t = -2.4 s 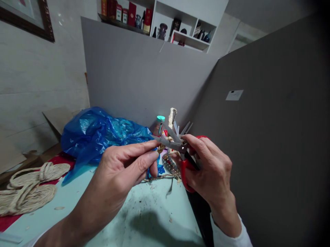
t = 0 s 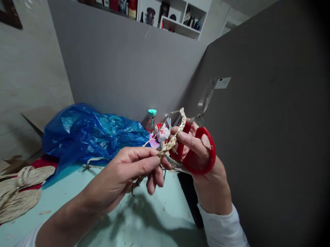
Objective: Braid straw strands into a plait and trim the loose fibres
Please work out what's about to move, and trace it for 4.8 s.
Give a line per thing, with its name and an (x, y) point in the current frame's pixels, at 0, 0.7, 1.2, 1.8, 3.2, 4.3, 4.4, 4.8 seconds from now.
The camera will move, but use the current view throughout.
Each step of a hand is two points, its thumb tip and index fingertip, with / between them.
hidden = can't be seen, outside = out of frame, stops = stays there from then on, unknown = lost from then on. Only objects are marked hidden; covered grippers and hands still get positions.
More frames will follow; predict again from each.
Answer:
red-handled scissors: (199, 125) (194, 130) (191, 130) (188, 131) (182, 133) (183, 129) (191, 126) (189, 136)
braided straw plait: (174, 138) (174, 134) (174, 135) (171, 132) (166, 133) (165, 130) (167, 129) (156, 122)
left hand: (164, 155)/(169, 169) (158, 159)/(165, 162) (159, 159)/(154, 184) (159, 155)/(152, 177) (157, 152)/(157, 164) (154, 149)/(158, 157) (153, 149)/(157, 154) (142, 141)/(146, 135)
right hand: (178, 131)/(171, 129) (166, 143)/(177, 126) unknown

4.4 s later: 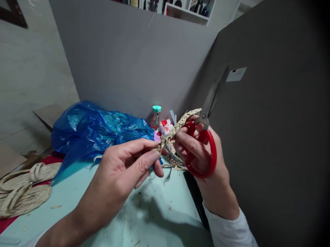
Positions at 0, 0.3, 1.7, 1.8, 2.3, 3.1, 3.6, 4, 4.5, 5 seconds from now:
red-handled scissors: (203, 125) (201, 136) (176, 148) (175, 150) (178, 159) (174, 156) (174, 152) (209, 131) (211, 129) (219, 128)
braided straw plait: (175, 128) (164, 121) (162, 107) (162, 110) (171, 119) (164, 119) (169, 128) (171, 126) (182, 129) (187, 133)
left hand: (160, 150)/(164, 156) (148, 142)/(152, 136) (128, 146)/(142, 143) (129, 147)/(141, 143) (130, 147)/(138, 139) (136, 148)/(148, 142) (136, 147)/(146, 142) (144, 142)/(150, 140) (163, 153)/(171, 149) (165, 155)/(172, 150)
right hand: (175, 131)/(186, 126) (178, 142)/(188, 129) (171, 158)/(170, 135) (173, 160)/(170, 135) (194, 162)/(180, 146) (183, 161)/(173, 143) (186, 157)/(174, 155) (182, 131)/(179, 125) (182, 130)/(185, 128) (196, 130)/(193, 133)

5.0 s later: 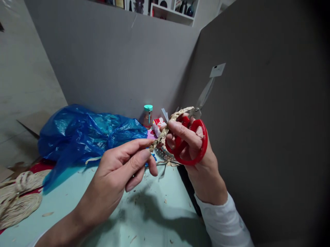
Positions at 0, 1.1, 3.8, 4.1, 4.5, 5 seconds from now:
red-handled scissors: (194, 119) (182, 121) (147, 188) (144, 193) (148, 180) (150, 183)
braided straw plait: (168, 126) (162, 122) hidden hidden (128, 159) (136, 156)
left hand: (150, 148)/(157, 144) (151, 146)/(152, 157) unknown
right hand: (174, 122)/(174, 126) (156, 136)/(167, 125) (137, 188)/(140, 177) (133, 196)/(137, 182) (138, 190)/(142, 179) (151, 186)/(148, 174)

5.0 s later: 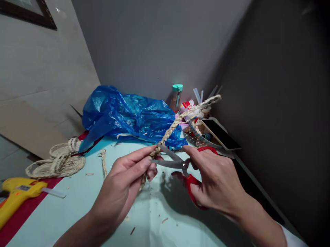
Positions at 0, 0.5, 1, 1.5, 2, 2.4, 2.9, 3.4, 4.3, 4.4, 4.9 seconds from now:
red-handled scissors: (186, 165) (183, 169) (183, 170) (188, 163) (181, 170) (185, 164) (186, 165) (191, 161) stops
braided straw plait: (173, 128) (175, 135) (175, 138) (174, 137) (173, 139) (176, 138) (178, 141) (183, 143) (182, 144) (183, 145) (180, 140)
left hand: (155, 157)/(159, 149) (163, 166)/(167, 172) (165, 170)/(171, 182) (164, 168)/(167, 172) (165, 168)/(171, 173) (165, 170)/(168, 170) (161, 171)/(166, 161) (161, 173)/(166, 161) (160, 173)/(165, 163) (158, 171)/(165, 163) (154, 171)/(162, 156)
right hand: (187, 169)/(183, 154) (191, 175)/(181, 154) (190, 171)/(184, 171) (185, 169)/(184, 163) (190, 176)/(179, 165) (189, 173)/(181, 169) (183, 169)/(184, 157) (184, 163)/(189, 150) (184, 163)/(189, 151) (183, 163)/(189, 151) (198, 166)/(189, 151)

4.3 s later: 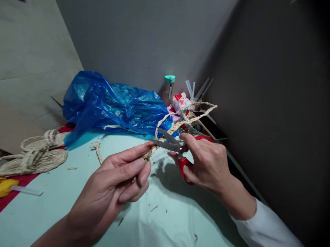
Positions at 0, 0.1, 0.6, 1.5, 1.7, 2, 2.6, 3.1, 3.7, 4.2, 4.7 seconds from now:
red-handled scissors: (181, 150) (182, 150) (183, 151) (184, 148) (188, 141) (193, 143) (210, 133) (198, 142) (191, 144) (168, 158) (171, 158)
braided straw plait: (173, 129) (174, 130) (171, 126) (168, 129) (173, 135) (181, 142) (185, 140) (182, 144) (176, 143) (162, 128) (163, 126)
left hand: (149, 160)/(155, 150) (147, 159)/(155, 149) (143, 159)/(151, 143) (148, 159)/(152, 143) (153, 162)/(157, 149) (160, 168)/(165, 161) (163, 169)/(166, 175) (160, 170)/(165, 170) (159, 164)/(162, 160) (145, 158)/(147, 157) (148, 161)/(149, 148)
right hand: (175, 152)/(180, 139) (175, 151)/(180, 140) (189, 154)/(180, 140) (173, 150)/(175, 152) (167, 150)/(171, 146) (173, 152)/(175, 141) (186, 140)/(191, 138) (174, 154)/(177, 142) (172, 147)/(174, 145) (162, 168)/(167, 152) (177, 160)/(173, 152)

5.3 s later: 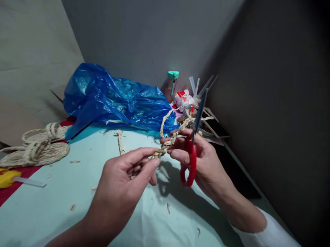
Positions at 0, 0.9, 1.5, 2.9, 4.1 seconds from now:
red-handled scissors: (193, 139) (207, 134) (178, 151) (215, 134) (201, 143)
braided straw plait: (174, 137) (183, 140) (167, 126) (191, 144) (186, 146)
left hand: (161, 159)/(163, 152) (167, 161)/(169, 152) (153, 153)/(159, 151) (164, 166)/(171, 161) (160, 164)/(166, 164)
right hand: (170, 151)/(175, 139) (184, 141)/(187, 139) (166, 161)/(174, 146) (189, 146)/(194, 134) (175, 154)/(184, 142)

